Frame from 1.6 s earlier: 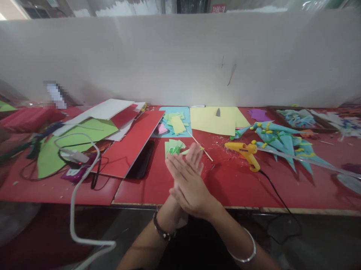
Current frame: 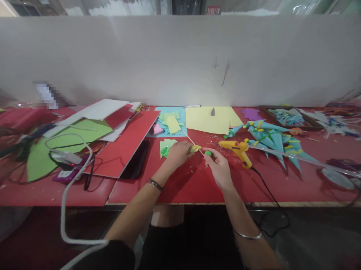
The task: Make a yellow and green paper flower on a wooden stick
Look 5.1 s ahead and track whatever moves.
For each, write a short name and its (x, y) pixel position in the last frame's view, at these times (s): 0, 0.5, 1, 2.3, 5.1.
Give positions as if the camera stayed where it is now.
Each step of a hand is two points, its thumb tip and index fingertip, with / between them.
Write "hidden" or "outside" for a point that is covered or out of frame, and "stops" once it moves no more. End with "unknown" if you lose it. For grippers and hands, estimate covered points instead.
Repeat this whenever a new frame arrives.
green clay ball: (208, 154) (205, 153) (203, 153) (201, 155) (192, 153)
light green and yellow paper cone: (192, 150) (190, 156) (188, 157) (187, 157) (181, 161)
left hand: (194, 154)/(192, 149) (195, 161)/(195, 155) (194, 163)/(193, 156) (193, 162)/(192, 156) (180, 161)/(181, 143)
right hand: (206, 154)/(203, 150) (207, 154)/(206, 145) (205, 155)/(203, 149) (202, 157)/(199, 150) (191, 164)/(181, 154)

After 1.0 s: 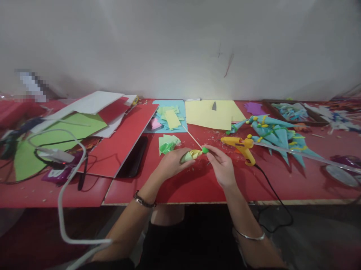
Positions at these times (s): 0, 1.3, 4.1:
green clay ball: (205, 151) (202, 152) (195, 152)
light green and yellow paper cone: (190, 156) (188, 156) (183, 161)
left hand: (195, 161)/(194, 153) (194, 160)/(193, 154) (181, 160)/(181, 141)
right hand: (207, 153)/(204, 146) (204, 155)/(201, 147) (195, 167)/(183, 155)

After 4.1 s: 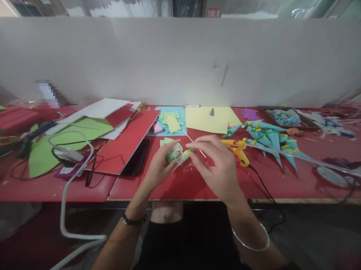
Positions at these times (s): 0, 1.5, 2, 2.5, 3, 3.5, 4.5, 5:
green clay ball: (191, 150) (190, 149) (190, 149) (190, 149) (190, 149) (190, 149) (190, 146) (189, 137)
light green and yellow paper cone: (180, 157) (182, 158) (182, 158) (182, 158) (182, 158) (182, 158) (185, 148) (183, 141)
small plastic bag of green clay: (170, 156) hidden (155, 159) (157, 154) (160, 148) stops
left hand: (180, 158)/(180, 141) (171, 155)/(173, 143) (192, 163)/(186, 149) (165, 155)/(165, 146) (146, 158)/(139, 150) (146, 151)/(134, 141) (187, 150)/(183, 150) (188, 144)/(187, 141)

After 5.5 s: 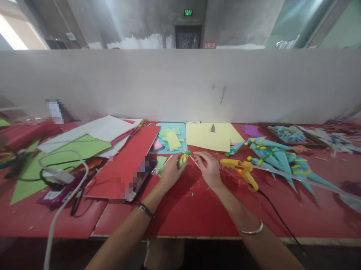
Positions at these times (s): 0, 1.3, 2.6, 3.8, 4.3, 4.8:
green clay ball: (188, 153) (187, 152) (190, 148) (180, 141) (171, 138) (163, 141)
light green and yellow paper cone: (183, 160) (183, 164) (186, 163) (178, 158) (171, 157) (167, 157)
left hand: (187, 163)/(185, 155) (189, 164)/(186, 161) (192, 165)/(191, 161) (183, 159)/(180, 154) (176, 154)/(174, 151) (175, 151)/(173, 155)
right hand: (198, 156)/(193, 155) (199, 157)/(195, 154) (192, 162)/(189, 161) unknown

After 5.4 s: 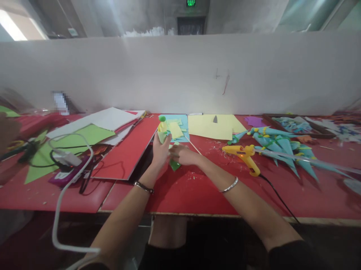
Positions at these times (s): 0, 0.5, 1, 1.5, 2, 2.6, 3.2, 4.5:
green clay ball: (162, 119) (178, 126) (185, 132) (190, 137) (189, 136) (188, 133) (176, 124) (183, 129)
light green and yellow paper cone: (163, 133) (174, 137) (177, 140) (180, 143) (180, 143) (179, 141) (175, 138) (182, 145)
small plastic bag of green clay: (175, 163) (181, 156) (181, 155) (181, 157) (185, 158) stops
left hand: (171, 135)/(168, 134) (181, 140)/(178, 141) (182, 144)/(179, 146) (183, 147)/(179, 147) (182, 147)/(178, 147) (182, 145)/(179, 146) (183, 139)/(176, 149) (192, 148)/(187, 145)
right hand: (172, 156)/(167, 154) (184, 147)/(184, 150) (185, 152)/(182, 156) (184, 158)/(183, 161) (189, 147)/(188, 150) (194, 141)/(191, 139) (189, 143)/(190, 145) (190, 142)/(190, 141)

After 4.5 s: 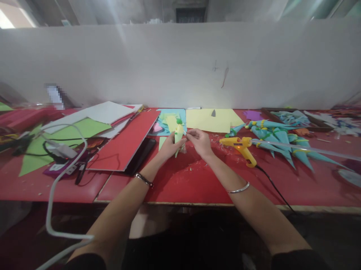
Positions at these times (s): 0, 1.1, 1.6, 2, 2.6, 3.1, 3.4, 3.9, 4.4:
green clay ball: (179, 121) (183, 125) (183, 124) (183, 124) (168, 122) (169, 123) (170, 123) (172, 122) (175, 123)
light green and yellow paper cone: (178, 137) (179, 137) (180, 136) (180, 136) (169, 134) (169, 134) (170, 134) (171, 133) (174, 133)
left hand: (188, 140)/(183, 137) (189, 141)/(183, 136) (186, 140)/(183, 135) (186, 139)/(183, 135) (174, 135)/(171, 133) (175, 136)/(173, 134) (176, 137)/(173, 134) (177, 137)/(174, 135) (179, 138)/(176, 136)
right hand: (187, 134)/(186, 134) (183, 136)/(180, 136) (183, 137)/(179, 136) (183, 136)/(180, 137) (185, 146)/(183, 145) (185, 147)/(183, 146) (182, 145)/(178, 144) (184, 149)/(181, 152) (185, 142)/(184, 145)

